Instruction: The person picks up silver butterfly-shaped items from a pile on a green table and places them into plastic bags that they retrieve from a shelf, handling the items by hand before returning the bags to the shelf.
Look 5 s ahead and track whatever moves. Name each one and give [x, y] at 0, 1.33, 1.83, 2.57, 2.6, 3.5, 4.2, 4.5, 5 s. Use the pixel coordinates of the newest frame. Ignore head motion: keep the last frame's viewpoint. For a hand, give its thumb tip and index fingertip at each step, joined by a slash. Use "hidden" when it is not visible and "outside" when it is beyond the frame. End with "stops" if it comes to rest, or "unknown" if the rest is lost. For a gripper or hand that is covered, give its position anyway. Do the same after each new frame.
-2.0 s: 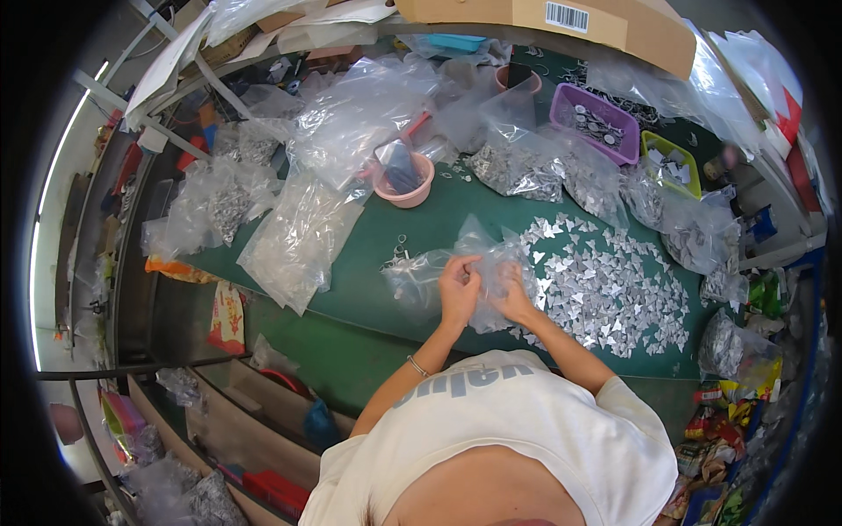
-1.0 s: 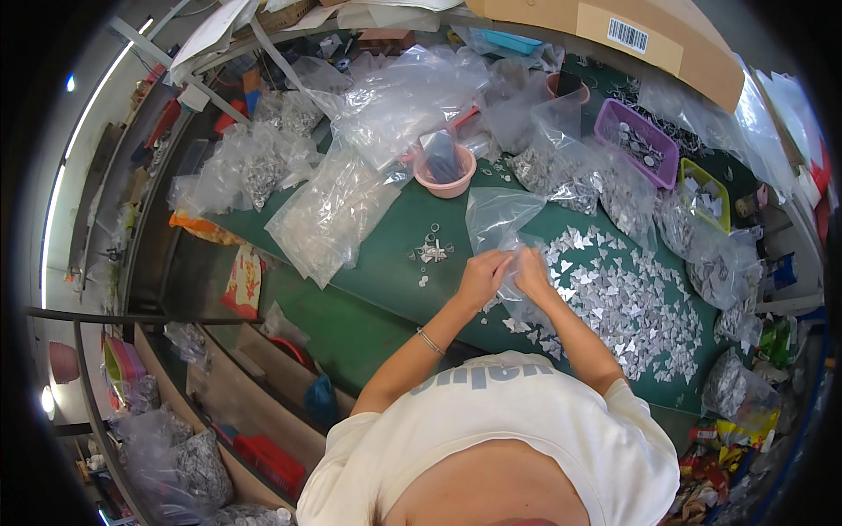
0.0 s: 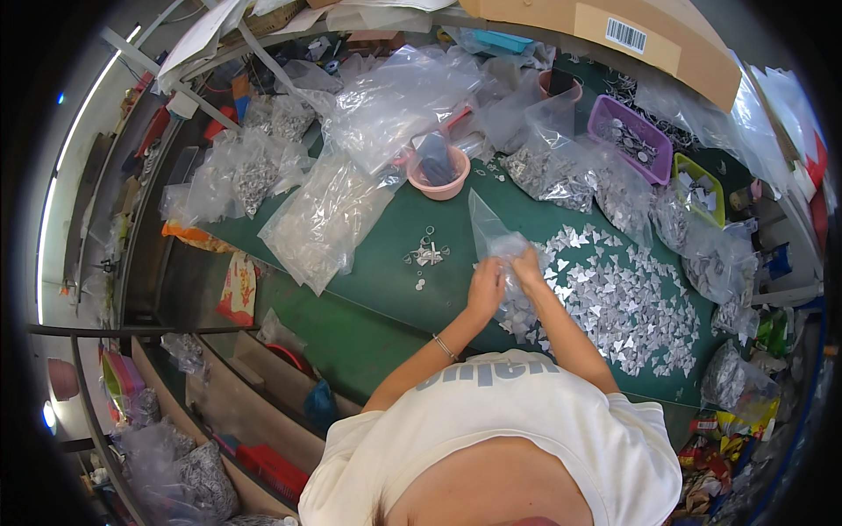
large clear plastic bag: [513, 279] [516, 280] [519, 279] [536, 264] [537, 264] [532, 250] [533, 240] [534, 246] [540, 249]
small clear bag of metal parts: [492, 234] [463, 242] [478, 279] [462, 273] [464, 274] [488, 271] [479, 274] stops
left hand: [499, 272]/[497, 263] [466, 269]/[453, 266] [491, 276]/[515, 280] [489, 295]/[500, 310] [491, 295]/[500, 310] [506, 291]/[498, 299] stops
right hand: [507, 259]/[510, 239] [539, 263]/[533, 264] [561, 254]/[544, 254] [568, 260]/[563, 266] [570, 257]/[563, 262] [524, 214]/[525, 191] [520, 213]/[522, 181] [539, 211]/[533, 189] [550, 240]/[544, 205]

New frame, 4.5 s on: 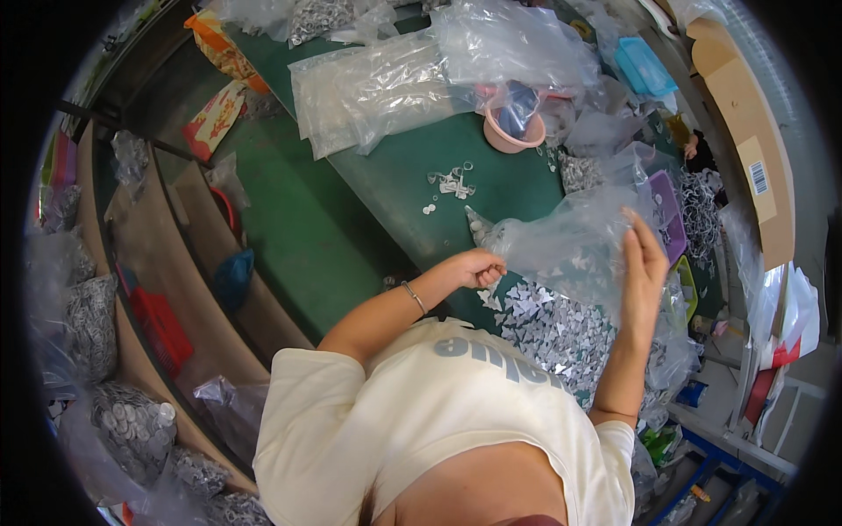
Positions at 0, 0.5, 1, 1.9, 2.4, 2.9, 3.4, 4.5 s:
large clear plastic bag: [579, 247] [586, 254] [589, 242] [633, 299] [583, 331] [571, 339] [583, 354] [508, 240]
left hand: [508, 264]/[501, 271] [506, 262]/[501, 271] [503, 263]/[501, 272] [465, 212]/[455, 225] [458, 160]/[452, 151] [498, 194]/[497, 192] [496, 267]/[506, 234] [418, 232]/[403, 179]
right hand: [633, 229]/[633, 209] [631, 258]/[644, 229] [644, 266]/[655, 235] [691, 355]/[694, 340] [623, 385]/[625, 376] [604, 392]/[605, 381] [609, 405]/[615, 393] [600, 230]/[593, 227]

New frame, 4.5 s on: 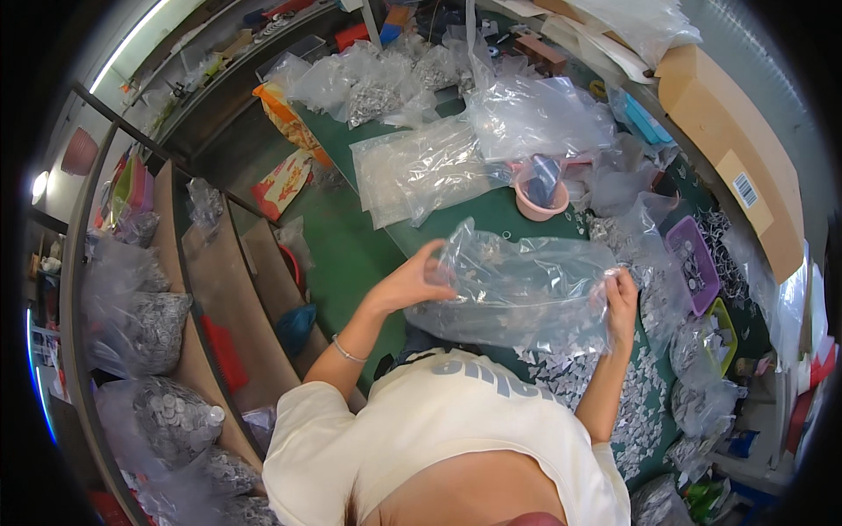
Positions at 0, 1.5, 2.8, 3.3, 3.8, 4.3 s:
large clear plastic bag: [520, 289] [452, 173] [525, 123] [541, 116] stops
small clear bag of metal parts: hidden [516, 288] [516, 288] [516, 288] [530, 304] [486, 256]
left hand: [452, 286]/[442, 245] [401, 177]/[401, 183] [516, 135]/[513, 121] [496, 163]/[503, 146] [440, 273]/[459, 258] [443, 273]/[447, 216]
right hand: [610, 278]/[604, 277] [500, 156]/[514, 149] [553, 129]/[568, 123] [597, 213]/[604, 211] [523, 322]/[532, 336] [514, 249]/[516, 270]

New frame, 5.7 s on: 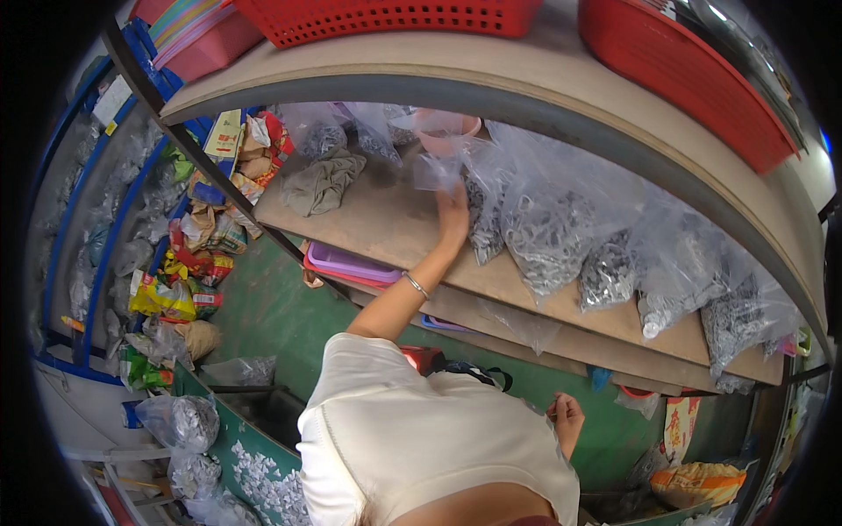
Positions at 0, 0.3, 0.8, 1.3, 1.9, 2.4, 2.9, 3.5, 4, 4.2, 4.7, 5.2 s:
small clear bag of metal parts: [443, 171] [440, 172] [463, 207] hidden hidden hidden hidden hidden hidden hidden hidden hidden
pile of silver butterfly pieces: [270, 487] [270, 487] [270, 487] [270, 487] [270, 487] [270, 487] outside outside stops
left hand: [464, 186]/[449, 180] [469, 192]/[433, 170] [476, 254]/[451, 229] [453, 425]/[448, 412] [420, 510]/[406, 514] [434, 521]/outside [414, 523]/outside [377, 501]/[369, 515] [384, 515]/[376, 524] [364, 488]/[351, 497] stops
right hand: [562, 396]/[555, 395] [549, 370]/[543, 370] [533, 349]/[528, 352] [461, 454]/[440, 447] [414, 455]/[410, 451] [368, 468]/[359, 471] [354, 521]/outside [342, 508]/[334, 517] [335, 504]/[323, 512] [333, 493]/[321, 501] [308, 516]/[309, 522] [314, 519]/[315, 521]

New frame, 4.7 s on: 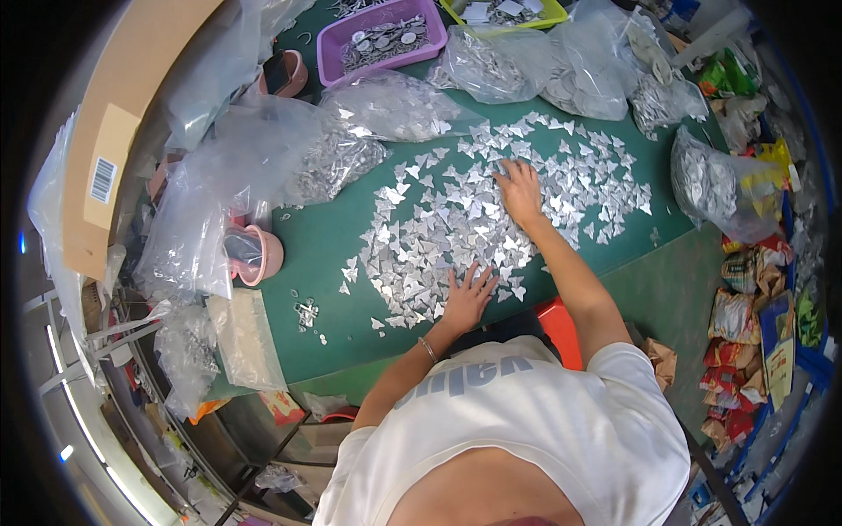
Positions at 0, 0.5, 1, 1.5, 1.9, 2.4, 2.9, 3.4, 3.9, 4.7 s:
pile of silver butterfly pieces: [487, 217] [489, 213] [483, 212] [502, 204] [421, 268] stops
left hand: [488, 298]/[496, 278] [488, 298]/[492, 283] [481, 285]/[484, 271] [491, 274]/[487, 251] [507, 287]/[507, 259] [493, 260]/[496, 244] [444, 277]/[432, 264] [406, 313]/[384, 306] [414, 323]/[393, 315] [437, 316]/[418, 309]
right hand: [507, 186]/[499, 176] [497, 186]/[495, 182] [500, 190]/[500, 189] [730, 206]/[729, 207] [605, 203]/[614, 186] [476, 234]/[464, 215] [459, 251]/[443, 232] [456, 261]/[439, 242] [478, 259]/[463, 236] [509, 246]/[492, 223]

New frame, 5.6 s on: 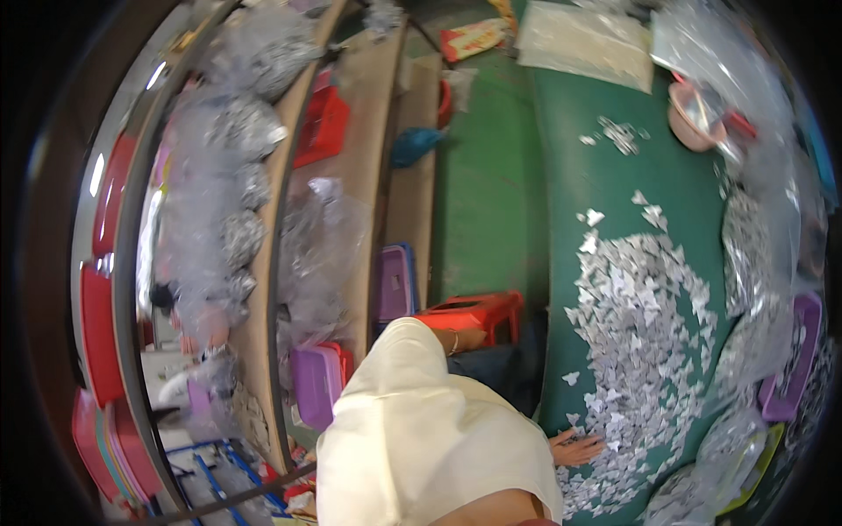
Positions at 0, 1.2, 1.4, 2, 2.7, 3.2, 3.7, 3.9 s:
pile of silver butterfly pieces: [638, 348] [638, 367] [636, 379] [637, 379] [633, 373] [644, 360] [626, 342] [623, 337]
red plastic stool: [471, 317] hidden hidden hidden [522, 422] [522, 422] [448, 327] [436, 332]
left hand: [476, 348]/[483, 341] [575, 312]/[594, 280] [587, 314]/[606, 288] [610, 329]/[624, 303] [573, 386]/[602, 360] [580, 375]/[602, 370] [475, 352]/[485, 345] [488, 354]/[494, 347]
right hand: [575, 428]/[600, 434] [579, 391]/[604, 404] [583, 408]/[604, 429] outside [581, 473]/[588, 493] [608, 412]/[629, 423] [616, 421]/[640, 426] [617, 424]/[641, 428]

